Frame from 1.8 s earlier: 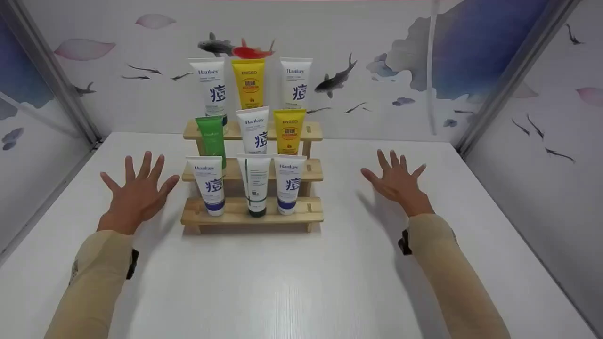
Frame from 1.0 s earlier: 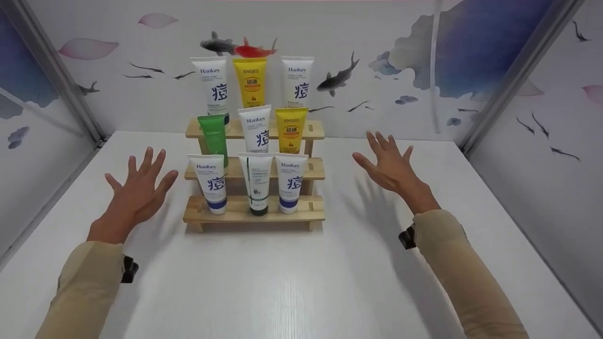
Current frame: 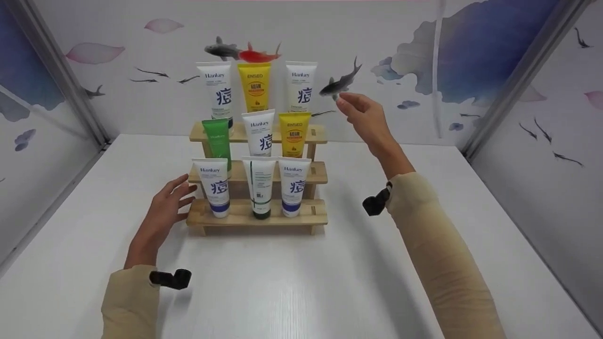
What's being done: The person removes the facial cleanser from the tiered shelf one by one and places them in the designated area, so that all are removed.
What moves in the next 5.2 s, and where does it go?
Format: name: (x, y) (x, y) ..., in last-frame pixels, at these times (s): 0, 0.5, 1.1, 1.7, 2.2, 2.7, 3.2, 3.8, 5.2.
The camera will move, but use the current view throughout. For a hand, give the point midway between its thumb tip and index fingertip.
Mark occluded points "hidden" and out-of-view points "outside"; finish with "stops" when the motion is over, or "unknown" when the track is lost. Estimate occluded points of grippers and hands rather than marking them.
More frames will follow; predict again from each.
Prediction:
white Hankey cleanser tube with blue band: (301, 93) (301, 93) (301, 93) (300, 93) (320, 95) (351, 103) (361, 128) (358, 165) (358, 178)
left hand: (193, 178) (197, 192) (200, 207) stops
right hand: (342, 101) (324, 89) (318, 85) (310, 90) (329, 88) (362, 96) (371, 119) (369, 152) (371, 170)

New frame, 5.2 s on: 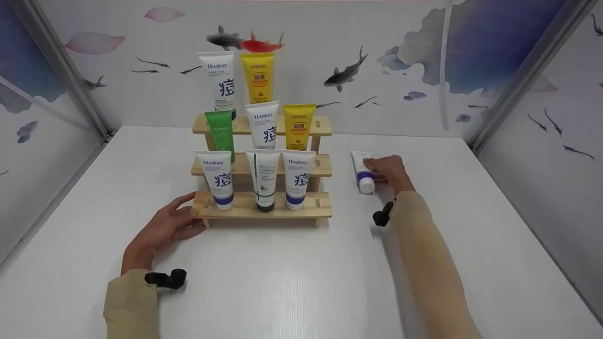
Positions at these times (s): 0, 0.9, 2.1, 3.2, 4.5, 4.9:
yellow cleanser tube: (259, 85) (259, 85) (259, 85) (259, 85) (348, 76) (368, 99)
right hand: (375, 163) (358, 90) (284, 66) (272, 72) (362, 57) (381, 81)

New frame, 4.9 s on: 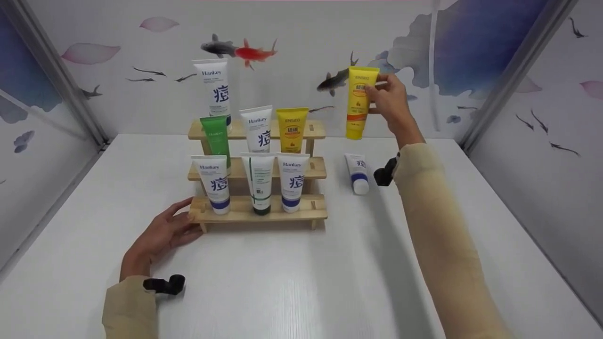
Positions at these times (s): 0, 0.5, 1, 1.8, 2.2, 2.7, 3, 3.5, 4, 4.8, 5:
yellow cleanser tube: (359, 102) (375, 129) (385, 153) (377, 174) stops
right hand: (372, 85) (387, 113) (396, 137) (389, 161) (391, 162) (389, 167) (391, 163) (376, 121) (341, 87) (263, 64) (251, 67)

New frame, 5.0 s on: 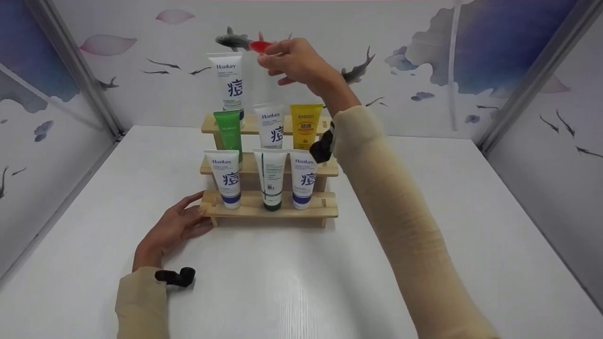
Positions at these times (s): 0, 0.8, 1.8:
right hand: (266, 61) (241, 70) (248, 70)

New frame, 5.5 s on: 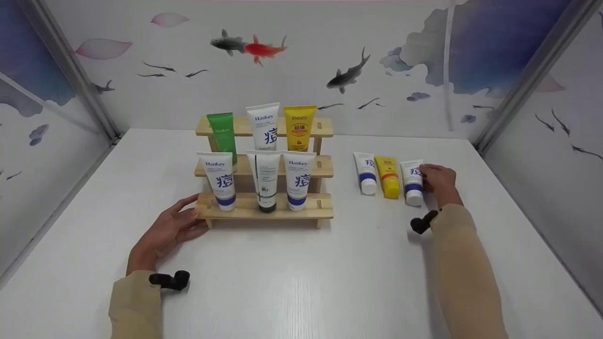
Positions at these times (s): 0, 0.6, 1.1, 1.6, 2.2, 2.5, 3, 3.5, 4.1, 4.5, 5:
yellow cleanser tube: (299, 132) (299, 132) (299, 132) (299, 132) (299, 132) (299, 132) (299, 132) (300, 131) (303, 130) (327, 127) (371, 129)
right hand: (426, 167) (421, 176) (422, 175) (419, 152) (379, 119) (355, 119) (322, 125) (309, 127) (309, 126) (333, 117) (377, 120)

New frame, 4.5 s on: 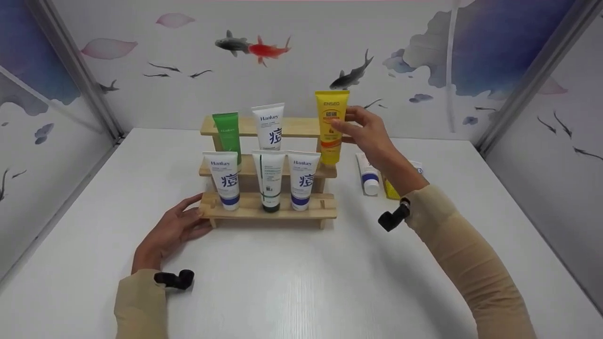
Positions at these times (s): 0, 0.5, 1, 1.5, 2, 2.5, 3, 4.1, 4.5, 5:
yellow cleanser tube: (331, 127) (375, 130) (411, 142) (436, 153) (448, 170) (441, 182) (438, 184) (439, 189) stops
right hand: (337, 117) (381, 121) (420, 132) (443, 141) (457, 159) (452, 172) (451, 175) (451, 171) (431, 143) (395, 125)

